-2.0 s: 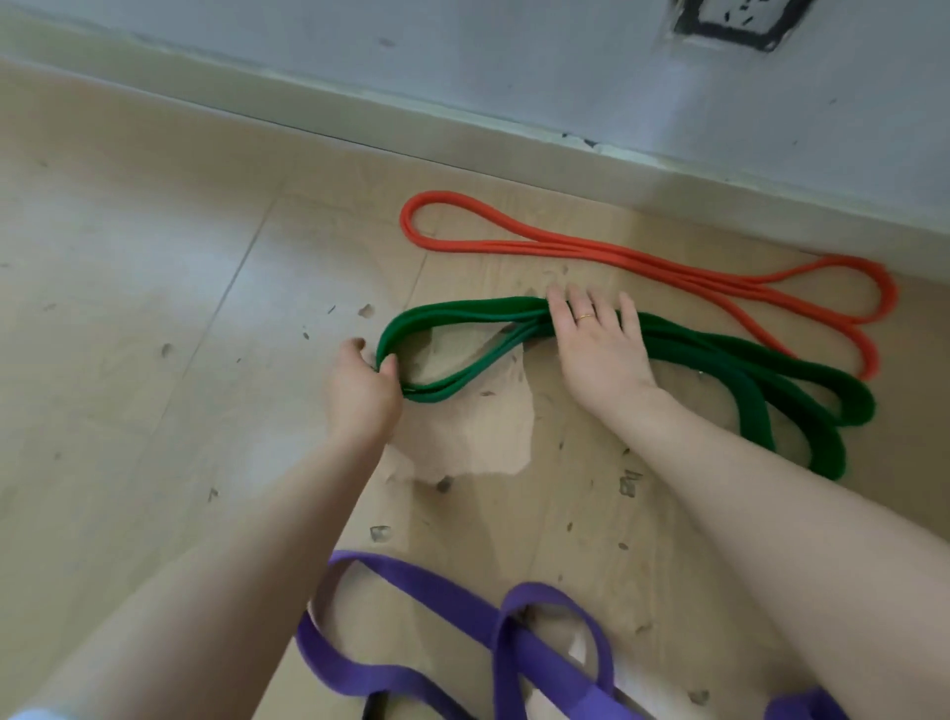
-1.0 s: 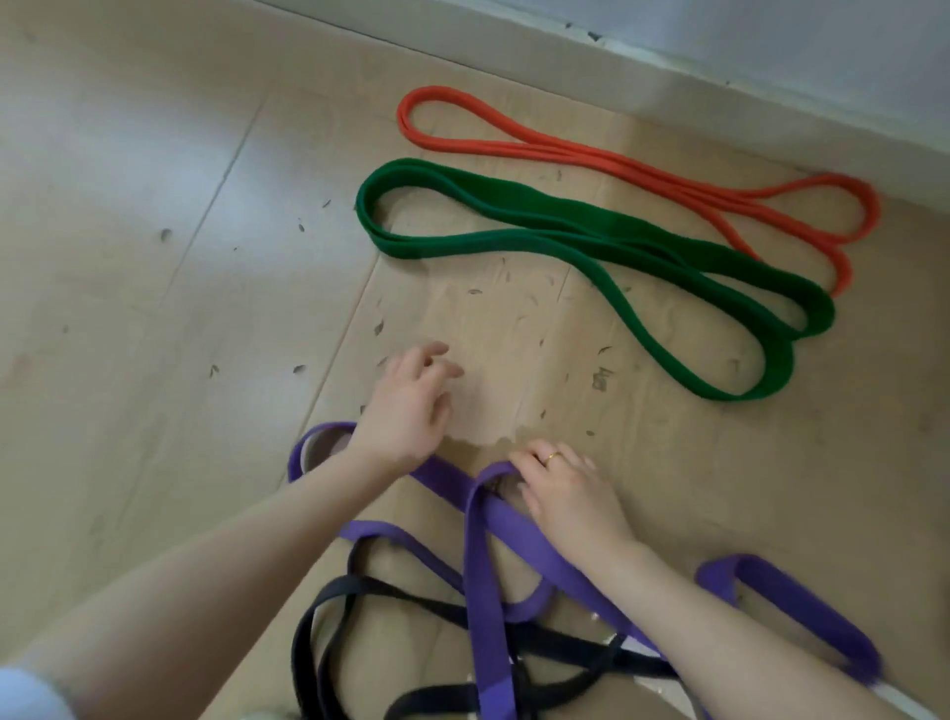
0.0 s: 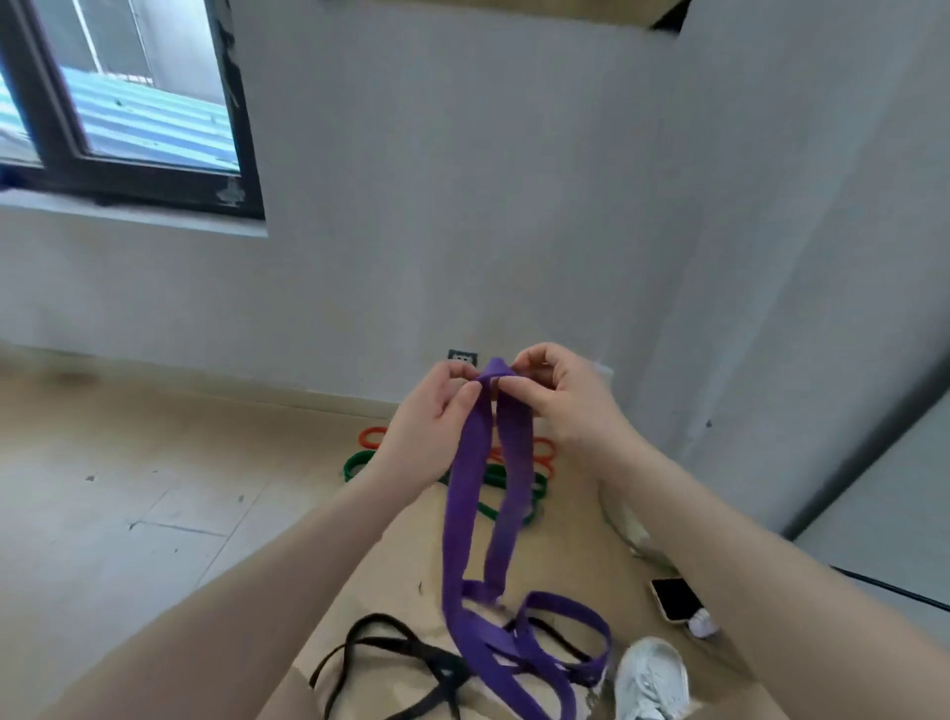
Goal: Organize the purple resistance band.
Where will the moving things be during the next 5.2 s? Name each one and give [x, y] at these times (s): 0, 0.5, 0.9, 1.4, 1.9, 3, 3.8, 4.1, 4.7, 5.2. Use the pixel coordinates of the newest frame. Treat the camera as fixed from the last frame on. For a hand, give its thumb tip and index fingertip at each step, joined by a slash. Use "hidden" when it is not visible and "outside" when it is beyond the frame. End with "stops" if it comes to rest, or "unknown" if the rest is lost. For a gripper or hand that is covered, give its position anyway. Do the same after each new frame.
purple resistance band: [468, 490] [595, 414] [505, 459] [503, 446] [521, 344] [471, 523] [482, 437] [463, 486] [474, 535] [488, 542]
left hand: [473, 379]/[487, 379] [515, 193]/[542, 224] [523, 343]/[522, 307] [502, 278]/[509, 271] [473, 99]/[439, 155] [430, 408]/[449, 415] [482, 376]/[471, 341] [461, 374]/[457, 364] [453, 467]/[472, 472] [491, 448]/[486, 435]
right hand: [496, 378]/[510, 372] [584, 172]/[570, 211] [531, 330]/[523, 324] [489, 400]/[481, 362] [522, 239]/[505, 231] [483, 490]/[457, 477] [512, 264]/[495, 276] [493, 443]/[446, 463] [485, 445]/[460, 443] [497, 488]/[493, 481]

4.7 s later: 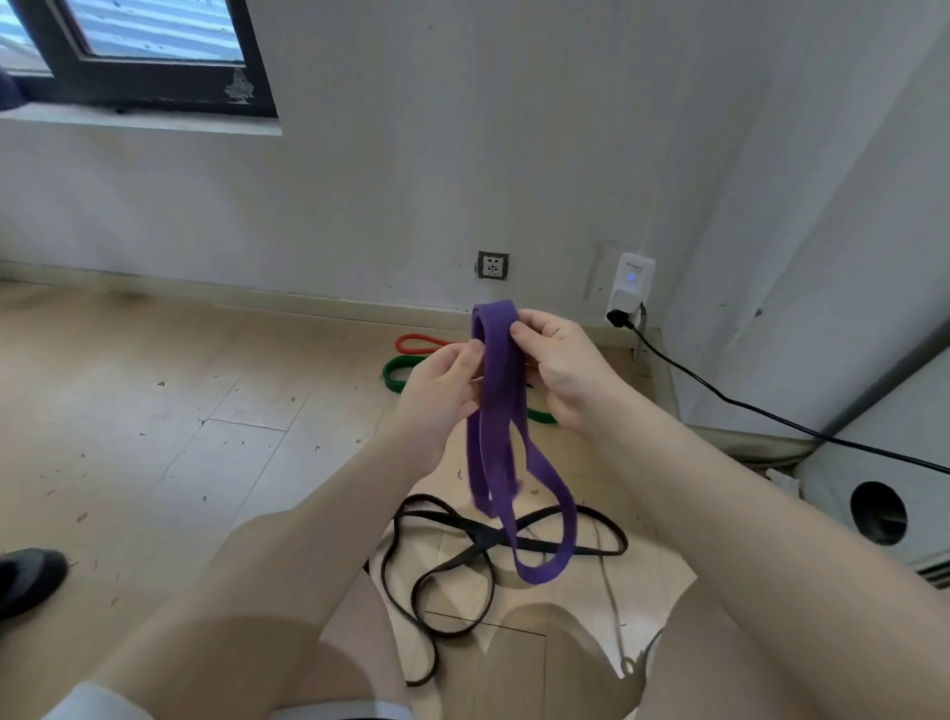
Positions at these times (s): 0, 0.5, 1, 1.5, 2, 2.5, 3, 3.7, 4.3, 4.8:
purple resistance band: [500, 408] [515, 417] [504, 407] [516, 413] [485, 432] [490, 436] [458, 396] [463, 395] [481, 412] [497, 308]
left hand: [478, 346]/[497, 352] [517, 329]/[511, 316] [492, 355]/[493, 361] [507, 372]/[497, 357] [477, 347]/[459, 345] [499, 377]/[479, 363] [422, 338]/[413, 322] [414, 345]/[409, 324] [465, 343]/[459, 322] [389, 323]/[380, 304]
right hand: [510, 324]/[484, 322] [524, 368]/[520, 362] [518, 326]/[512, 317] [531, 305]/[527, 317] [497, 393]/[490, 379] [495, 324]/[497, 359] [534, 458]/[512, 435] [511, 477]/[515, 448] [466, 431]/[459, 369] [567, 335]/[550, 309]

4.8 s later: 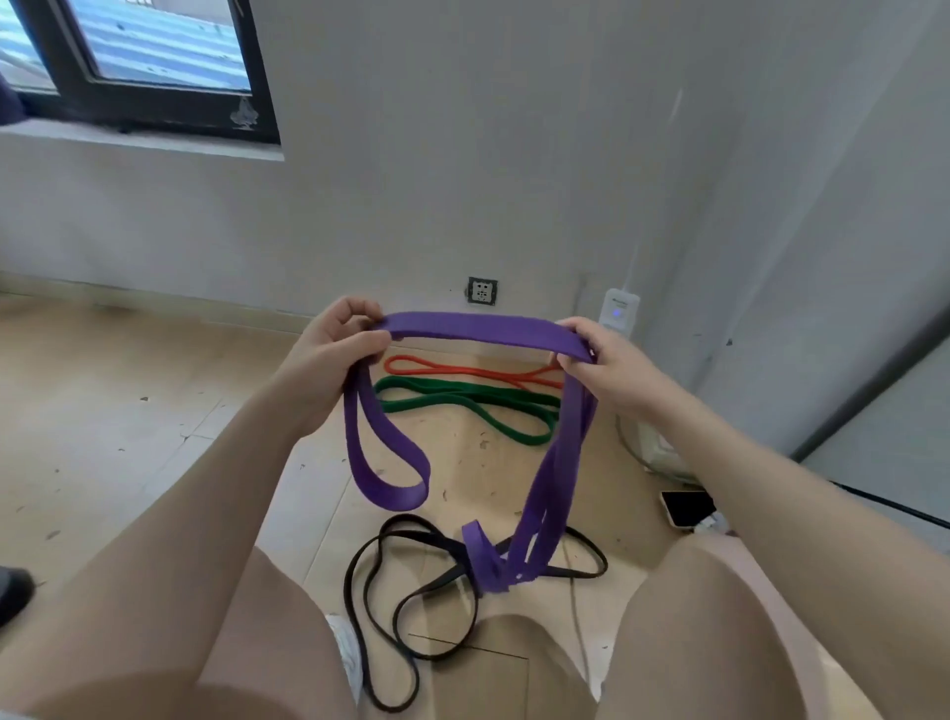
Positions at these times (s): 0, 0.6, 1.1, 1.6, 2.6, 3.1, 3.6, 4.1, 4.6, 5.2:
purple resistance band: [490, 330] [472, 255] [475, 364] [482, 402] [476, 410] [506, 380] [487, 375] [429, 442] [464, 445] [483, 455]
left hand: [390, 340]/[382, 322] [487, 342]/[479, 286] [536, 292]/[531, 285] [504, 364]/[511, 338] [490, 334]/[493, 322] [505, 311]/[505, 320] [455, 357]/[451, 362] [390, 440]/[386, 446] [454, 460]/[454, 442] [458, 480]/[472, 454]
right hand: [554, 356]/[538, 332] [475, 273]/[481, 226] [527, 355]/[529, 324] [542, 321]/[548, 289] [500, 368]/[486, 331] [472, 418]/[513, 375] [528, 382]/[516, 376] [443, 451]/[439, 447] [475, 459]/[481, 443] [575, 479]/[578, 473]

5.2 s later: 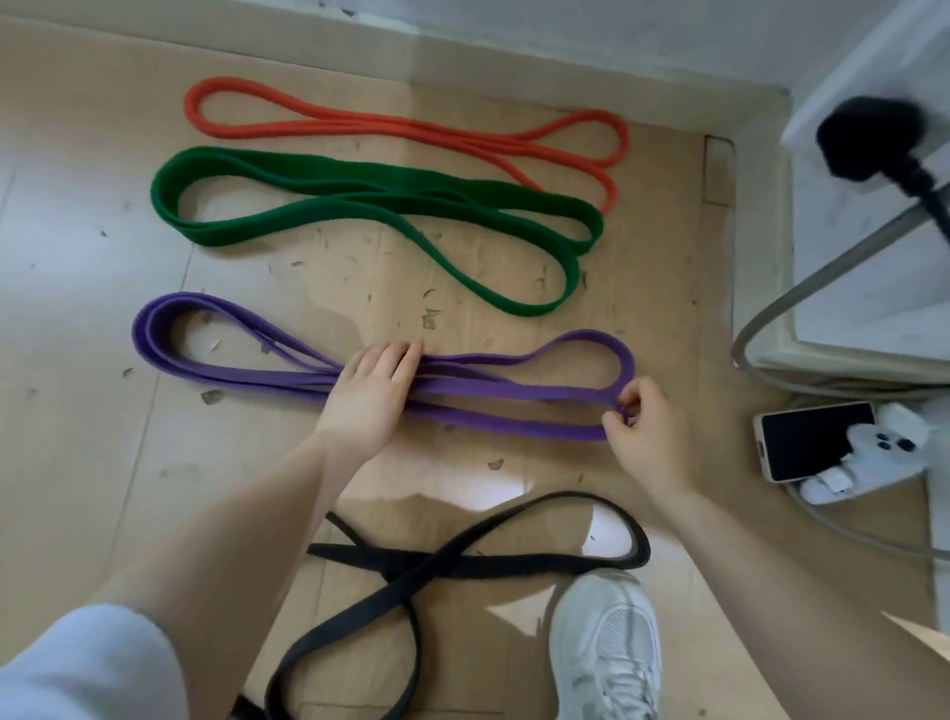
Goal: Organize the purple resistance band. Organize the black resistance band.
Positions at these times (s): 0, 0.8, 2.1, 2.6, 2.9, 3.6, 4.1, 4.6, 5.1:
purple resistance band: [423, 379] [275, 368] hidden hidden hidden hidden hidden hidden hidden
black resistance band: [416, 572] [416, 572] [359, 598] [385, 571] hidden hidden hidden hidden hidden
left hand: [378, 406]/[405, 348] [267, 364]/[289, 324] [279, 380]/[282, 319] [327, 573]/[326, 479] unknown
right hand: [610, 413]/[619, 406] [479, 407]/[485, 330] [326, 568]/[338, 504] [341, 572]/[349, 579] unknown

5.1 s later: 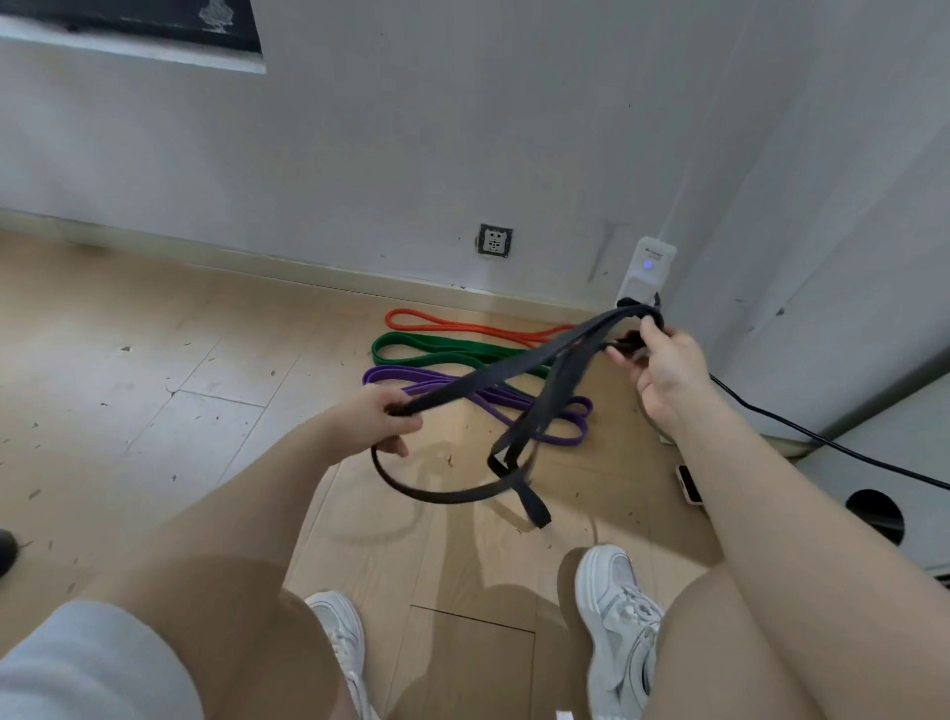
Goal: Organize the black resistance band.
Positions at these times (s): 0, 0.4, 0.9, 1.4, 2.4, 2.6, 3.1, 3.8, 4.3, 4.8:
black resistance band: [557, 379] [520, 392] [524, 429] [496, 435] [566, 354] [605, 354] [498, 420] [503, 395] [479, 364] [444, 400]
left hand: [424, 427]/[429, 425] [491, 368]/[500, 341] [497, 337]/[497, 323] [507, 366]/[517, 324] [482, 68]/[471, 41] [474, 104]/[467, 72] [501, 361]/[512, 366] [494, 364]/[502, 354] [460, 311]/[461, 306] [438, 322]/[446, 320]
right hand: [643, 318]/[637, 317] [533, 406]/[530, 349] [509, 338]/[513, 311] [523, 316]/[534, 301] [546, 284]/[544, 279] [538, 289]/[546, 285] [525, 297]/[527, 312] [507, 336]/[495, 332] [486, 343]/[480, 319] [445, 387]/[448, 345]

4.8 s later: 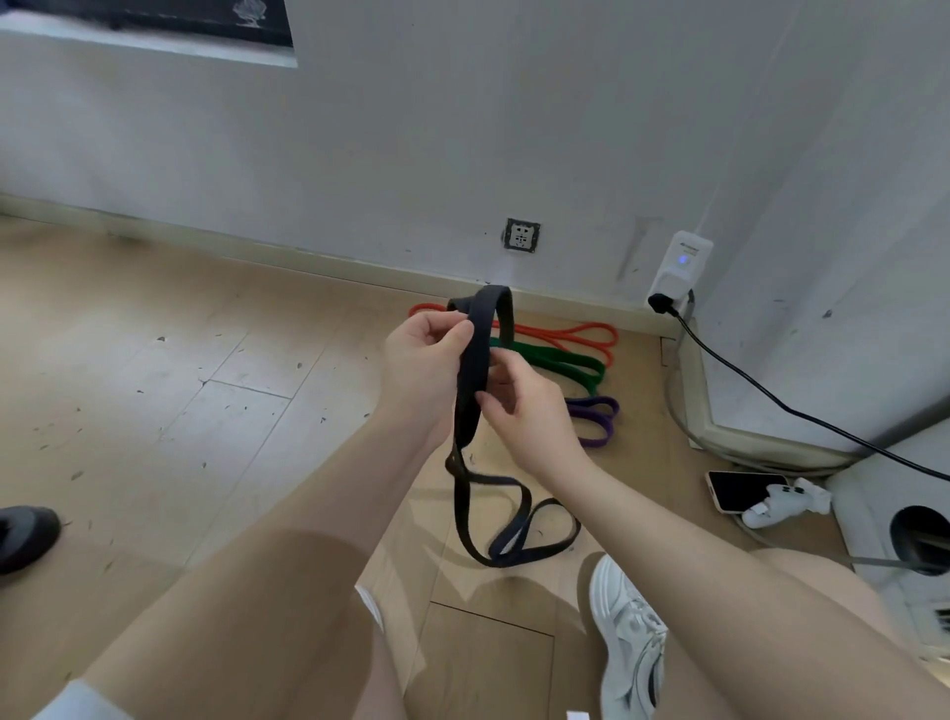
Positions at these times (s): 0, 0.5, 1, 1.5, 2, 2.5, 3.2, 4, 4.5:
black resistance band: [469, 401] [484, 409] [523, 360] [509, 394] [569, 342] [554, 333] [520, 281] [547, 340] [564, 405]
left hand: [465, 321]/[473, 319] [454, 313]/[436, 309] [506, 335]/[500, 312] [500, 304]/[498, 300] [466, 243]/[455, 234] [501, 214]/[492, 205] [447, 334]/[453, 346] [535, 354]/[554, 316] [528, 315]/[528, 289]
right hand: [470, 387]/[474, 344] [468, 356]/[479, 335] [552, 230]/[570, 228] [526, 272]/[498, 297] [536, 320]/[545, 297] [522, 348]/[521, 313] [529, 288]/[517, 251] [568, 372]/[563, 335] [553, 279]/[559, 250]

